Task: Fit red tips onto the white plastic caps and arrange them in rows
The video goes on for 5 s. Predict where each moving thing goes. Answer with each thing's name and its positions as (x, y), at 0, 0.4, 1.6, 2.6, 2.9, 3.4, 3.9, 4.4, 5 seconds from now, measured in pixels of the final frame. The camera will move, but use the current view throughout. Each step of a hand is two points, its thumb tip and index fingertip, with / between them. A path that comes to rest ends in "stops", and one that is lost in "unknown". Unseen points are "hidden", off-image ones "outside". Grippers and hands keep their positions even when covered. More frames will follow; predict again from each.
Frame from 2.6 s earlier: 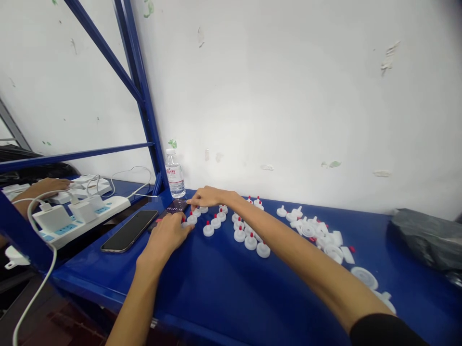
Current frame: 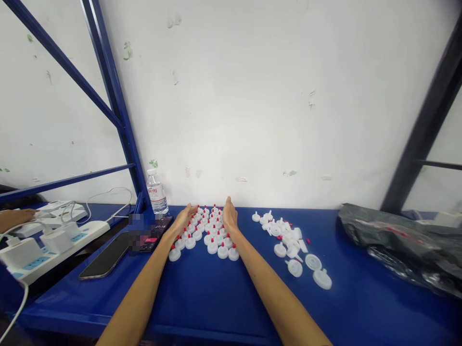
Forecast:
group of white caps with red tips: (206, 231) (206, 233) (220, 231) stops
left hand: (193, 203)/(202, 206) (191, 204)/(199, 204) (217, 192)/(217, 200) (221, 194)/(220, 208) (224, 210)/(225, 203) (221, 219)/(227, 205) (222, 218)/(228, 207) (220, 215)/(223, 208) (220, 221)/(224, 221)

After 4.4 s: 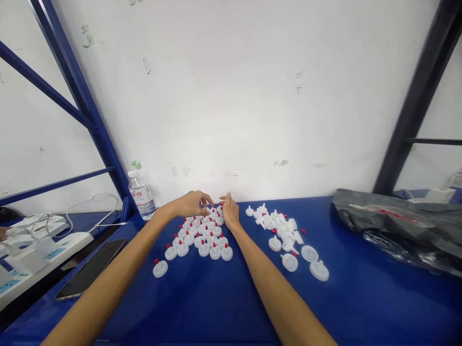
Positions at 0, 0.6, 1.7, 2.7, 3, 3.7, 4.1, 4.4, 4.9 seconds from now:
left hand: (210, 215)/(213, 207) (212, 220)/(216, 220) (214, 225)/(215, 224) (212, 229)/(212, 226) (200, 236)/(204, 235) (213, 230)/(215, 233) (223, 233)/(223, 237) (225, 228)/(223, 229) (201, 242)/(204, 245)

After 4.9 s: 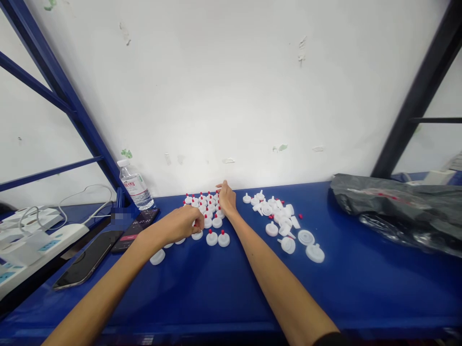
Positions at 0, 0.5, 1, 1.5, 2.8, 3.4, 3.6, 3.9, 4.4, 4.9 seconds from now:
white plastic spout cap: (287, 245) (287, 245) (287, 245) (287, 245) (287, 245) (287, 245) (287, 245) (287, 245) (288, 238) (295, 234)
left hand: (197, 230)/(200, 232) (170, 226)/(167, 220) (168, 242)/(163, 230) (177, 244)/(172, 221) (222, 234)/(225, 231) (210, 233)/(220, 221) (211, 229)/(220, 216) (224, 226)/(225, 225) (273, 229)/(277, 220) (268, 229)/(273, 220)
right hand: (226, 181)/(215, 188) (226, 181)/(215, 188) (226, 181)/(215, 188) (226, 181)/(215, 189) (226, 182)/(215, 188) (226, 181)/(215, 188) (227, 181)/(215, 188) (232, 166)/(218, 170) (282, 237)/(275, 230) (294, 237)/(292, 231)

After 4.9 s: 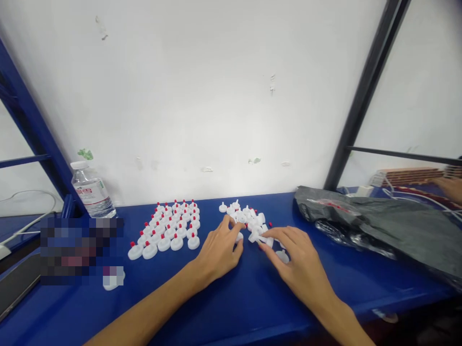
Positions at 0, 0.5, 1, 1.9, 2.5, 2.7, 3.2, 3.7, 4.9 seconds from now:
white cap with red tip: (113, 278) (113, 278) (113, 278) (113, 278) (117, 278) (119, 278) (128, 277) stops
white plastic spout cap: (266, 242) (280, 244) (279, 250) (264, 251) (148, 272) stops
white plastic spout cap: (282, 256) (282, 256) (282, 256) (282, 256) (282, 256) (282, 256) (282, 257) (277, 253) (272, 264)
small red tip: hidden hidden (263, 243) (192, 256) (143, 265) (144, 264) stops
left hand: (242, 239)/(247, 230) (262, 249)/(261, 252) (263, 247)/(265, 245) (259, 248)/(265, 250) (153, 262)/(155, 269) (143, 263)/(135, 251) (144, 270)/(118, 248) (238, 232)/(240, 226) (241, 247)/(238, 238)
right hand: (265, 245)/(263, 239) (280, 245)/(280, 241) (276, 255)/(278, 244) (275, 271)/(275, 246) (294, 253)/(282, 238) (297, 252)/(282, 238) (272, 252)/(276, 248) (279, 249)/(278, 246) (273, 221)/(272, 224)

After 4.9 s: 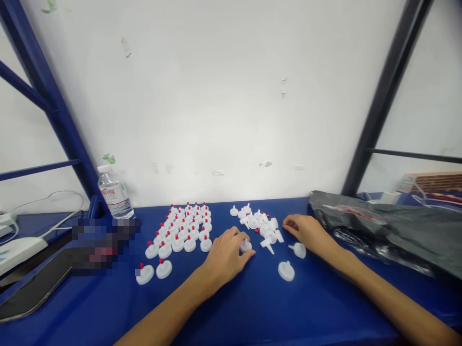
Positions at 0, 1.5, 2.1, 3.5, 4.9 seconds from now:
white plastic spout cap: (245, 246) (246, 243) (221, 261) (181, 263) (181, 263)
white plastic spout cap: hidden hidden hidden (251, 223) (248, 234)
small red tip: (284, 227) (244, 236) hidden (180, 254) (180, 254)
left hand: (253, 251)/(250, 242) (251, 249)/(249, 227) (278, 292)/(269, 299) (244, 226)/(248, 218) (243, 237)/(249, 229)
right hand: (286, 226)/(285, 229) (247, 234)/(243, 243) (229, 252)/(226, 268) (256, 222)/(255, 218) (270, 230)/(267, 233)

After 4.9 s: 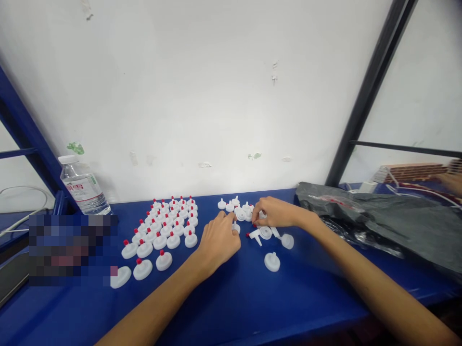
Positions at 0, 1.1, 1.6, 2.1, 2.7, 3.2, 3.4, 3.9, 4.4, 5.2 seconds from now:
white plastic spout cap: (235, 228) (236, 229) (237, 230) (220, 251) (175, 259) stops
small red tip: (255, 224) (238, 218) (234, 224) (217, 244) (194, 246) (175, 249) stops
left hand: (230, 232)/(236, 223) (239, 231)/(237, 227) (237, 233)/(236, 223) (279, 291)/(279, 283) (282, 300)/(278, 293) (256, 252)/(255, 255) (237, 229)/(243, 231) (228, 223)/(234, 220) (218, 212)/(222, 215) (215, 229)/(220, 228)
right hand: (258, 223)/(254, 226) (240, 218)/(240, 221) (236, 224)/(234, 229) (220, 245)/(218, 250) (170, 260)/(170, 258) (236, 194)/(238, 199) (252, 203)/(253, 204) (246, 217)/(245, 208) (241, 215)/(241, 208) (240, 221)/(231, 212)

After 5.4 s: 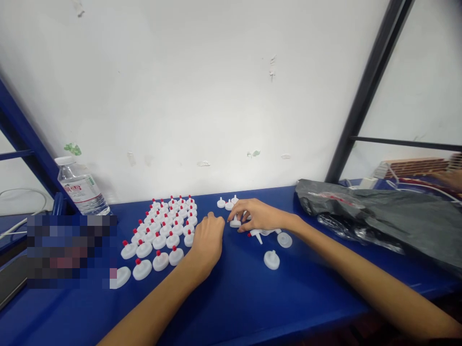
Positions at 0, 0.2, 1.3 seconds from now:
white plastic spout cap: (235, 223) (229, 232) (230, 233)
left hand: (211, 229)/(219, 231) (213, 228)/(220, 229) (236, 219)/(236, 224)
right hand: (240, 231)/(229, 223) (237, 235)/(228, 225) (240, 206)/(233, 207)

